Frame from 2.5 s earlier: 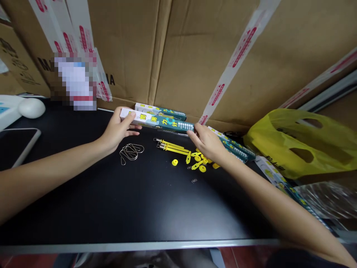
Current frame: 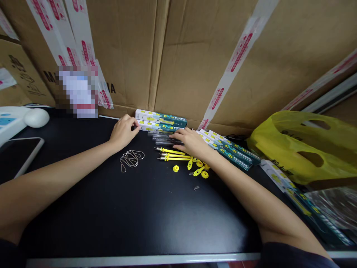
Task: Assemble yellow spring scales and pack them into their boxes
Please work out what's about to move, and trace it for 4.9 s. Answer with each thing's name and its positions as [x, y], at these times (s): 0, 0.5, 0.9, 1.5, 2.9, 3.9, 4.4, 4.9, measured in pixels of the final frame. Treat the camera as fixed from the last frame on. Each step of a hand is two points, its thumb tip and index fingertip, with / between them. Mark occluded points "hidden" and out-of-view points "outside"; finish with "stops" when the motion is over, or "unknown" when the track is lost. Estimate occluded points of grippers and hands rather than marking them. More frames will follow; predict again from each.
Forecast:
yellow spring scale rod: [174, 159] [174, 159] [174, 159] [173, 158] [166, 170] [169, 174] [169, 175] [170, 178]
yellow round end cap: hidden hidden hidden hidden [204, 160] [188, 174] [185, 175] [180, 178]
left hand: [140, 128]/[139, 128] [139, 125]/[139, 128] [157, 137]/[156, 139] [164, 177]/[161, 177] [163, 171]/[164, 169] [165, 175]/[167, 172] [165, 176]/[166, 173] [165, 178]/[167, 174]
right hand: [174, 145]/[170, 137] [186, 136]/[185, 126] [198, 149]/[197, 148] [181, 159]/[183, 158] [202, 158]/[204, 159] [189, 179]/[187, 175] [184, 181]/[184, 176] [179, 183]/[178, 176]

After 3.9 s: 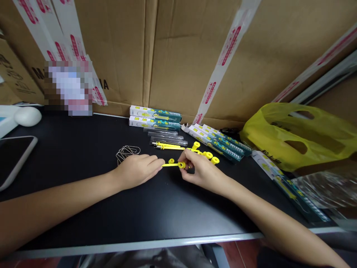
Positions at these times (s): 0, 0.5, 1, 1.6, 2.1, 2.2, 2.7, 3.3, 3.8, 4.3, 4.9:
yellow spring scale rod: [163, 165] [164, 166] [164, 169] [164, 171] [161, 171] [164, 172] [161, 176] [158, 178] stops
yellow round end cap: [182, 165] [179, 166] [175, 169] [171, 171] [169, 171] [167, 173] [162, 176] stops
metal wire hook: hidden hidden hidden hidden hidden hidden hidden hidden hidden [124, 152] [131, 142]
left hand: [160, 167]/[162, 164] [160, 168]/[161, 166] [161, 170]/[162, 167] [162, 172]/[162, 169] [164, 177]/[166, 164] [165, 183]/[169, 165] [159, 179]/[161, 175] stops
right hand: [183, 170]/[181, 166] [179, 172]/[178, 167] [174, 175]/[173, 168] [173, 178]/[168, 165] [174, 174]/[177, 174] [173, 175]/[176, 176] [168, 162]/[168, 164] [135, 149]/[133, 148] [130, 150]/[130, 150] [128, 154]/[129, 152] [132, 141]/[136, 142]

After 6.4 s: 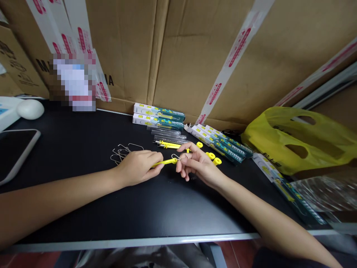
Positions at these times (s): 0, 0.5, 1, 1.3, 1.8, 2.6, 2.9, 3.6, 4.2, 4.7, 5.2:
yellow spring scale rod: [159, 164] [160, 168] [158, 174] [156, 178] [157, 179] [158, 174] stops
metal wire hook: [180, 157] [175, 162] [175, 163] [173, 171] [174, 171] [168, 176] [169, 178] [173, 172] stops
left hand: [161, 164]/[157, 167] [163, 169]/[167, 168] [168, 168]/[166, 169] [169, 169]/[167, 171] [170, 171]/[168, 172] [168, 172]/[168, 171] [168, 171]/[168, 170] [167, 172]/[168, 171] [169, 172]/[169, 178] [167, 175]/[164, 181] [168, 175]/[165, 182]
right hand: [182, 159]/[180, 152] [176, 164]/[178, 166] [174, 168]/[180, 170] [172, 172]/[179, 170] [170, 173]/[179, 176] [195, 174]/[193, 176] [193, 166]/[192, 168] [174, 175]/[175, 177] [174, 172]/[178, 175] [172, 174]/[175, 176] [172, 173]/[174, 180]

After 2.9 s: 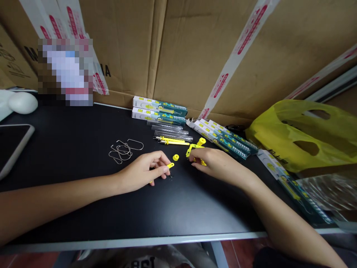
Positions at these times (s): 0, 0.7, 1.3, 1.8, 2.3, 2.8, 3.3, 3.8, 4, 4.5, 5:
metal wire hook: [170, 176] [174, 169] [174, 170] [173, 172] [173, 171] [173, 171] [173, 170] stops
left hand: [169, 169]/[169, 167] [168, 170]/[169, 168] [169, 170]/[170, 176] [167, 173]/[165, 180] [168, 173]/[166, 180] [169, 173]/[164, 180] [167, 172]/[162, 178] [168, 172]/[164, 180] [168, 173]/[163, 179] [167, 171]/[161, 179] [166, 165]/[162, 173]
right hand: [195, 163]/[194, 165] [175, 173]/[176, 175] [175, 170]/[179, 173] [173, 172]/[176, 174] [173, 170]/[175, 178] [174, 172]/[178, 175] [174, 170]/[178, 176] [173, 170]/[178, 174] stops

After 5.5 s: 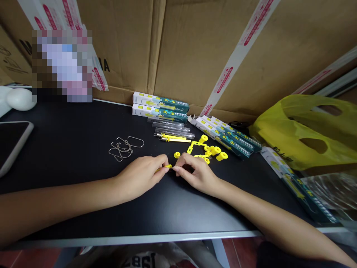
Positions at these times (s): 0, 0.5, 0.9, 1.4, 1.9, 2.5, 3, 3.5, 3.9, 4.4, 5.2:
yellow spring scale rod: [159, 173] [158, 176] [157, 180] [156, 182] [155, 182] [156, 184] [155, 186] [156, 185] [157, 181] [158, 173] [157, 174]
yellow round end cap: hidden hidden [152, 188] [153, 190] [153, 190] [154, 191] [153, 190] [154, 189] [153, 188] [149, 182] [151, 171]
metal wire hook: [173, 169] [173, 170] [173, 169] [172, 167] [171, 167] [172, 168] [172, 167] [173, 165] [176, 159] [177, 163] [176, 176]
left hand: [166, 168]/[165, 174] [171, 171]/[166, 176] [172, 171]/[168, 174] [171, 169]/[168, 174] [171, 169]/[167, 170] [172, 170]/[167, 171] [173, 168]/[167, 170] [174, 166]/[169, 166] [175, 164]/[169, 166] [173, 162]/[170, 163] [169, 177]/[162, 178]
right hand: [174, 170]/[179, 173] [173, 168]/[179, 173] [174, 165]/[180, 170] [173, 164]/[179, 167] [172, 165]/[179, 167] [173, 165]/[178, 167] [174, 166]/[179, 170] [173, 164]/[177, 167] [177, 165]/[176, 160] [180, 164]/[182, 170] [177, 176]/[176, 173]

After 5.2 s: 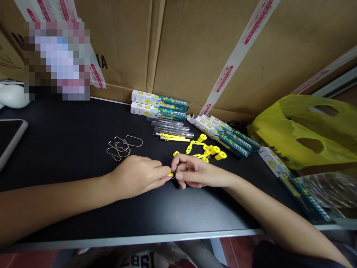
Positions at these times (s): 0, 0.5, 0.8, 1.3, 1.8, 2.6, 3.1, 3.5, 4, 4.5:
yellow spring scale rod: [156, 174] [160, 164] [164, 147] [158, 144] [154, 137] [161, 149] [165, 152] stops
yellow round end cap: [150, 170] [151, 164] [157, 144] [174, 156] [164, 153] [160, 169] [164, 173] [163, 174] [155, 172] [152, 173]
metal wire hook: [175, 176] [181, 166] [178, 165] [173, 164] [168, 163] [163, 180] [166, 185] [167, 184] [153, 187] [142, 186]
left hand: [168, 176]/[161, 177] [165, 167]/[168, 160] [158, 134]/[153, 128] [165, 147]/[163, 143] [159, 136]/[158, 136] [165, 148]/[167, 146] [169, 152]/[172, 149] [169, 152]/[173, 150] [167, 155]/[169, 154] [168, 155]/[166, 155]
right hand: [176, 176]/[175, 173] [178, 168]/[183, 170] [183, 154]/[187, 158] [177, 158]/[178, 163] [172, 169]/[170, 174] [169, 179]/[169, 183] [165, 181]/[168, 184] [168, 182]/[173, 182] [181, 155]/[183, 163] [205, 151]/[200, 151]

